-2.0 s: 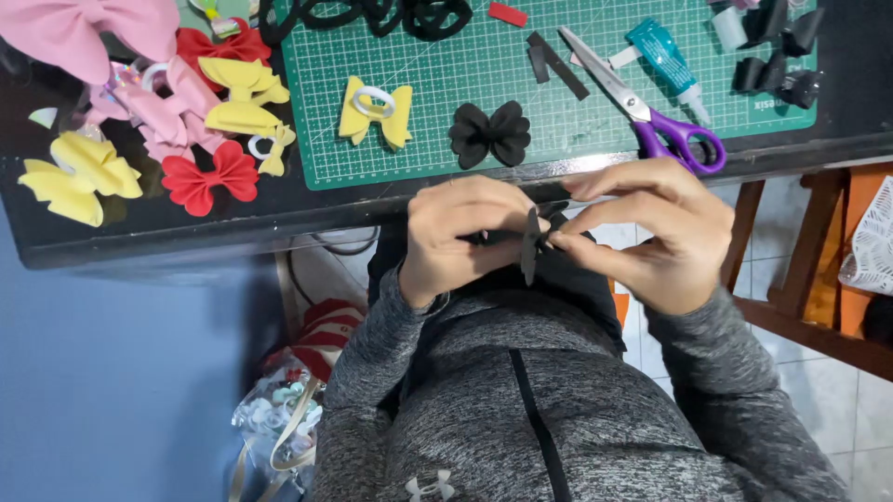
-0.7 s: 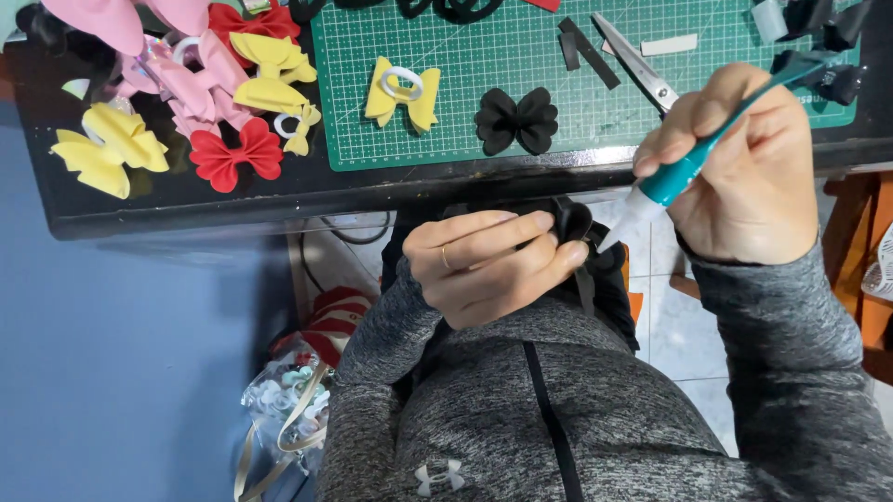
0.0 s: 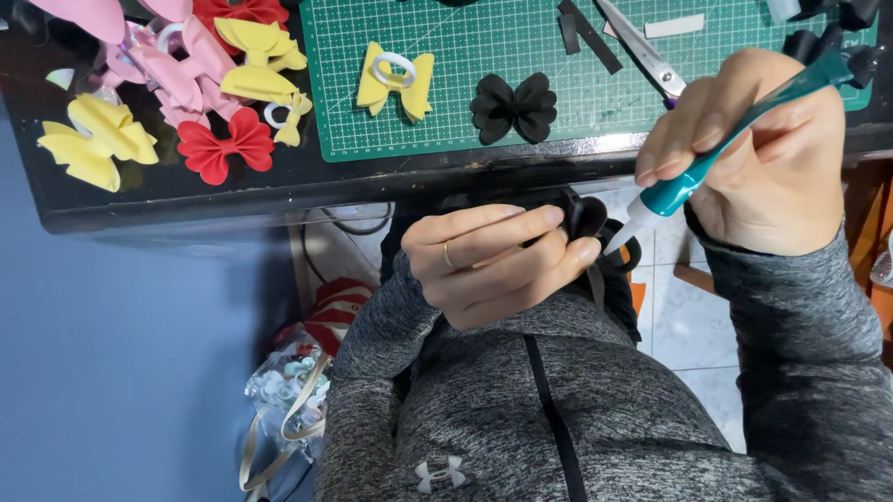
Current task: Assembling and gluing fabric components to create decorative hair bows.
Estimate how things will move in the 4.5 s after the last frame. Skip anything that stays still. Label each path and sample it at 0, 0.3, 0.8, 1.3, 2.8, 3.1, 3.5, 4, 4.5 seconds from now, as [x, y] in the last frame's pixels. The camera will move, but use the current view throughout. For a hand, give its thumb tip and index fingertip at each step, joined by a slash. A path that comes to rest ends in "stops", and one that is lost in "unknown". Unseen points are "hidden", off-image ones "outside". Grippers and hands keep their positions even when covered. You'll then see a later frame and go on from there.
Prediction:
black fabric bow with hair tie: [589, 231] [589, 232] [592, 232] [592, 232] [533, 154] [535, 159] [537, 161] [542, 171] [548, 189]
teal glue tube: [712, 156] [714, 158] [722, 164] [728, 166] [734, 37] [692, 44] stops
left hand: [575, 228]/[590, 247] [582, 231]/[587, 250] [583, 232]/[588, 250] [586, 234]/[586, 253] [550, 172]/[538, 164] [552, 175]/[543, 161] [556, 182]/[549, 161] [560, 193]/[561, 174] [568, 221]/[573, 180]
right hand: [718, 154]/[710, 158] [721, 152]/[716, 156] [729, 160]/[722, 165] [728, 165]/[724, 164] [765, 25]/[768, 14] [755, 77]/[752, 50] [573, 178]/[572, 136] [573, 189]/[608, 163] [587, 221]/[607, 218]

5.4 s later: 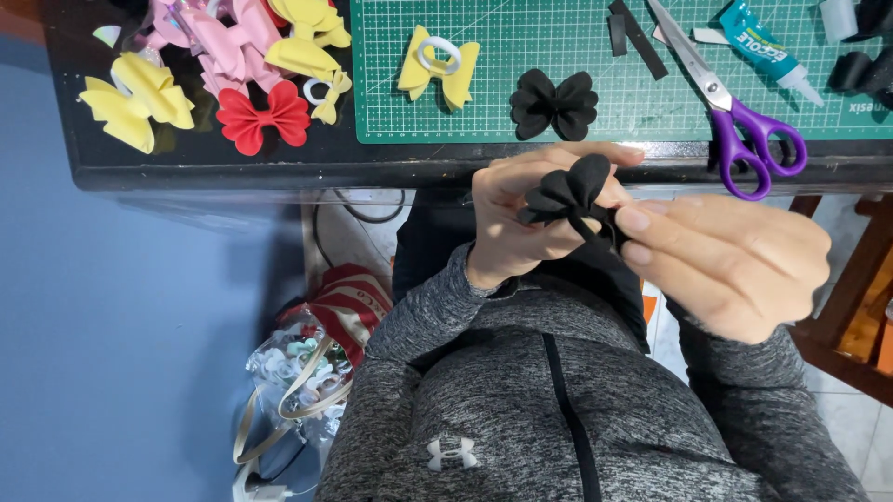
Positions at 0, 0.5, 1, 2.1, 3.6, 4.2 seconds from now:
black fabric bow with hair tie: [583, 206] [581, 170] [570, 151] [566, 164] [584, 152] [599, 144]
left hand: [587, 242]/[602, 207] [587, 194]/[601, 164] [578, 177]/[591, 159] [570, 198]/[586, 170] [592, 187]/[590, 155] [593, 199]/[588, 142]
right hand: [618, 239]/[638, 236] [590, 210]/[639, 178] [577, 208]/[604, 199] [651, 182]/[662, 142] [629, 179]/[672, 136] [637, 167]/[710, 127]

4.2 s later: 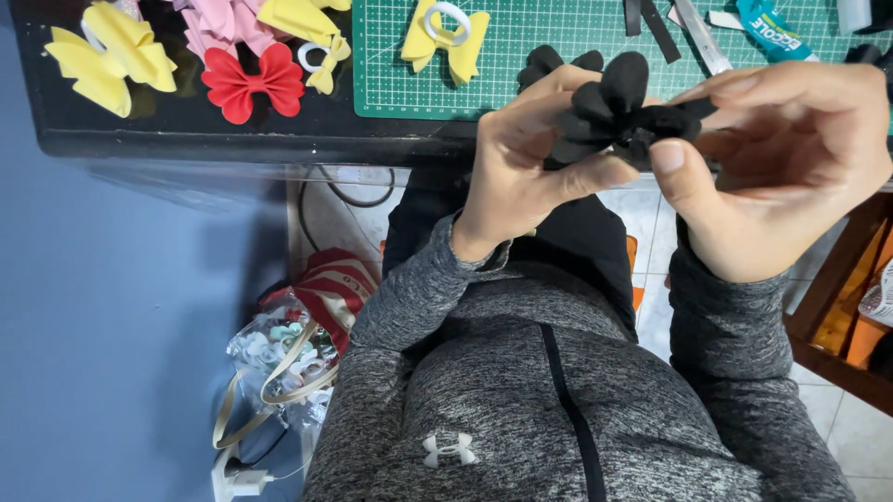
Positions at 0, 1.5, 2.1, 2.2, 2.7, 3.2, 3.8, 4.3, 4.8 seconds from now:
black fabric bow with hair tie: [628, 125] [630, 96] [636, 83] [635, 80] [641, 80] [652, 75] stops
left hand: [619, 184]/[618, 122] [613, 105]/[619, 96] [608, 91]/[620, 73] [608, 89]/[620, 68] [613, 90]/[625, 65] [615, 103]/[618, 59] [620, 92]/[625, 52] [614, 102]/[616, 72] [620, 106]/[614, 77]
right hand: [666, 152]/[750, 111] [784, 73]/[872, 30] [680, 120]/[745, 85] [677, 143]/[714, 117] [645, 136]/[669, 123] [679, 113]/[695, 103] [707, 165]/[712, 141] [696, 118]/[676, 133] [698, 118]/[669, 123]

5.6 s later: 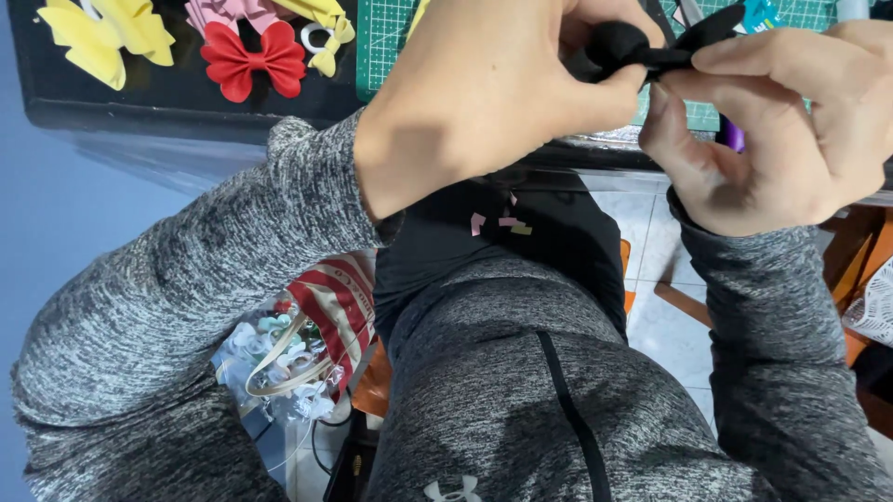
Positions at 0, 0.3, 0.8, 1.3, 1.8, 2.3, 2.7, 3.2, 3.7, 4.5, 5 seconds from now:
black fabric bow with hair tie: [656, 56] [653, 54] [653, 57] [652, 74] [656, 76] [665, 88] [658, 88] [655, 35] [676, 28] stops
left hand: [635, 84]/[649, 39] [642, 81]/[651, 42] [634, 89]/[650, 39] [632, 98]/[653, 46] [649, 114]/[660, 52] [649, 114]/[668, 67] [632, 117]/[655, 69] [639, 56]/[647, 15] [658, 47]/[669, 11] [656, 44]/[673, 14] [658, 36]/[676, 3]
right hand: [699, 102]/[689, 80] [692, 101]/[689, 79] [679, 95]/[691, 79] [662, 87]/[698, 84] [661, 79]/[700, 90] [671, 122]/[788, 74] [660, 102]/[833, 12] [660, 60]/[763, 10] [678, 45]/[773, 10] [683, 44]/[766, 28] [681, 44]/[761, 33]

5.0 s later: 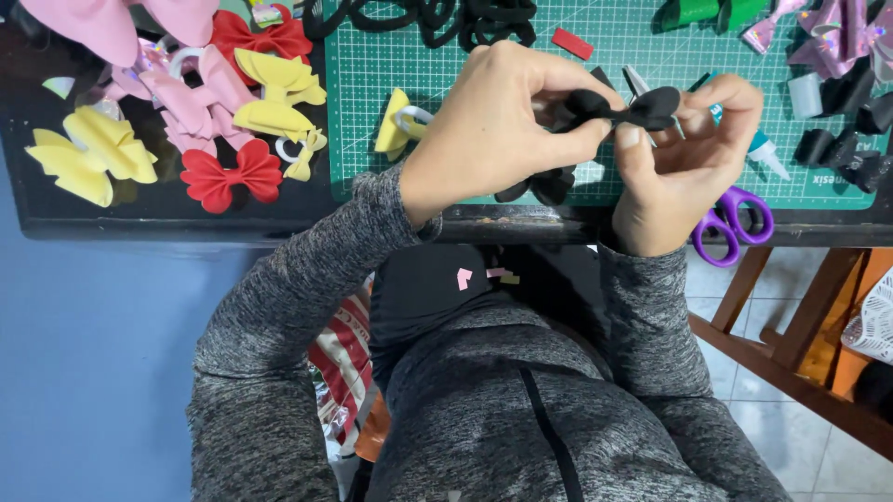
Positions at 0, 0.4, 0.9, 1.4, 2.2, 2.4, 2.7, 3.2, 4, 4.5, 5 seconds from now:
black fabric bow with hair tie: [619, 113] [622, 126] [621, 121] [622, 119] [625, 126] [626, 128] stops
left hand: [601, 126]/[613, 98] [603, 138]/[617, 112] [603, 134]/[615, 109] [602, 133]/[614, 109] [609, 142]/[623, 117] [610, 142]/[622, 117] [617, 146]/[624, 118] stops
right hand: [627, 122]/[693, 111] [631, 132]/[698, 120] [625, 127]/[694, 119] [626, 129]/[691, 121] [630, 139]/[693, 130] stops

